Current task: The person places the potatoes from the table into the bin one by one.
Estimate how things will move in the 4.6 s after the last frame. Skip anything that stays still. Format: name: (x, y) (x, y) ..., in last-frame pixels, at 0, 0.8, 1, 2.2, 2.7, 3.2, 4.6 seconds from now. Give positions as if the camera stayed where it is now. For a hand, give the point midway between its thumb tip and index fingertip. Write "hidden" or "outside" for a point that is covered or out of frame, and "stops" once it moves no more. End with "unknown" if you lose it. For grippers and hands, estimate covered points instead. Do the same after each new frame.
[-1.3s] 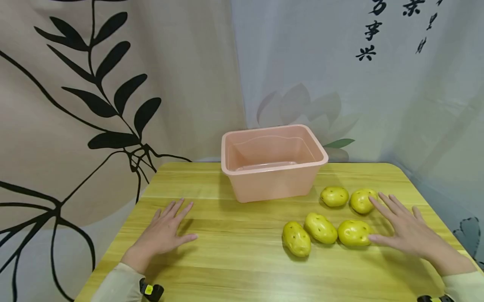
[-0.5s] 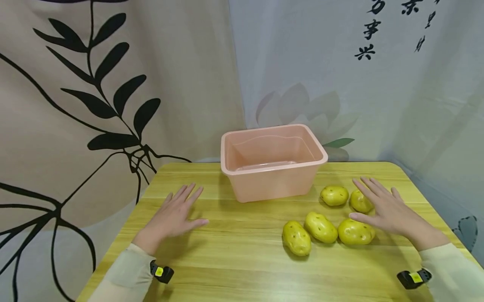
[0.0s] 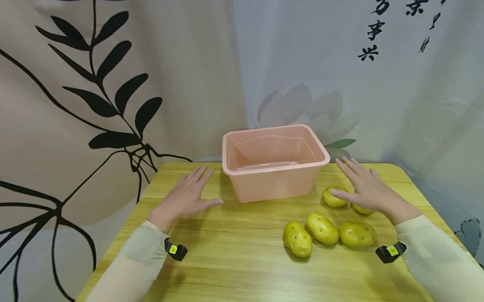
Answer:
pink plastic bin: (275, 163) (275, 163) (272, 162) (271, 163) (269, 164) (266, 166) (259, 179)
left hand: (213, 184) (233, 160) (235, 156) (238, 151) (236, 153) (235, 157) (239, 185)
right hand: (330, 175) (298, 149) (296, 146) unknown

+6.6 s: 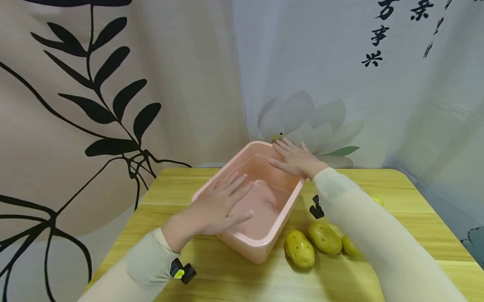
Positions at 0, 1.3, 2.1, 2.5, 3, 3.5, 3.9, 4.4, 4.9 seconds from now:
pink plastic bin: (251, 200) (252, 200) (251, 205) (252, 207) (253, 210) (251, 211) (248, 210) (244, 213) (244, 213)
left hand: (248, 196) (224, 177) (224, 189) (231, 198) (237, 208) unknown
right hand: (267, 152) (284, 155) (275, 153) (272, 152) (268, 152) (265, 152) (262, 151) (259, 153) unknown

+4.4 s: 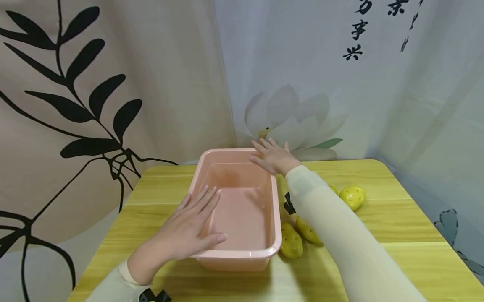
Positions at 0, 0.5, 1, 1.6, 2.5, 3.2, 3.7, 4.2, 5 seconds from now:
left hand: (218, 212) (217, 213) (217, 215) (207, 200) (208, 166) (215, 156) (222, 162) stops

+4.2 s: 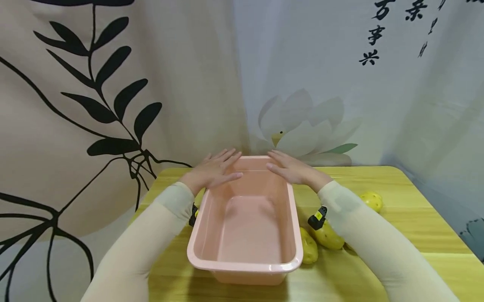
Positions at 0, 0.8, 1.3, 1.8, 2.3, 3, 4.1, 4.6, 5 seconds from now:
right hand: (262, 158) (299, 168) (333, 177) (357, 183) (361, 190) (358, 193) (352, 195) (355, 200) (356, 202)

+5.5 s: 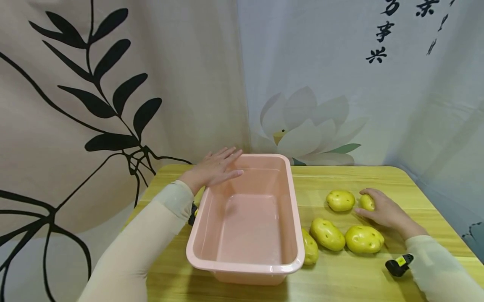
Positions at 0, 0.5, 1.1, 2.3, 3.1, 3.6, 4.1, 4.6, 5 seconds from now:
yellow potato: (371, 206) (370, 205) (370, 206) (368, 192) (360, 191) (355, 190) (349, 188) (333, 187) (318, 189)
right hand: (352, 201) (351, 203) (352, 203) (347, 189) (340, 183) (336, 181) (333, 177) (315, 179) (296, 183)

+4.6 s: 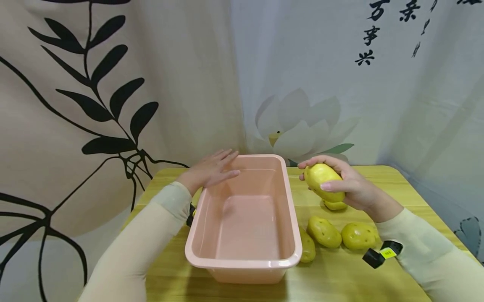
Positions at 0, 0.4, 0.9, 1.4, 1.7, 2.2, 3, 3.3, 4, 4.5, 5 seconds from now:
yellow potato: (325, 182) (312, 183) (294, 189) (277, 197) (263, 201) (244, 204) (229, 215) (227, 219) (229, 225) (233, 229) (235, 238)
right hand: (308, 176) (291, 179) (273, 190) (256, 202) (243, 209) (224, 214) (208, 226) (208, 230) (211, 237) (214, 240) (216, 239)

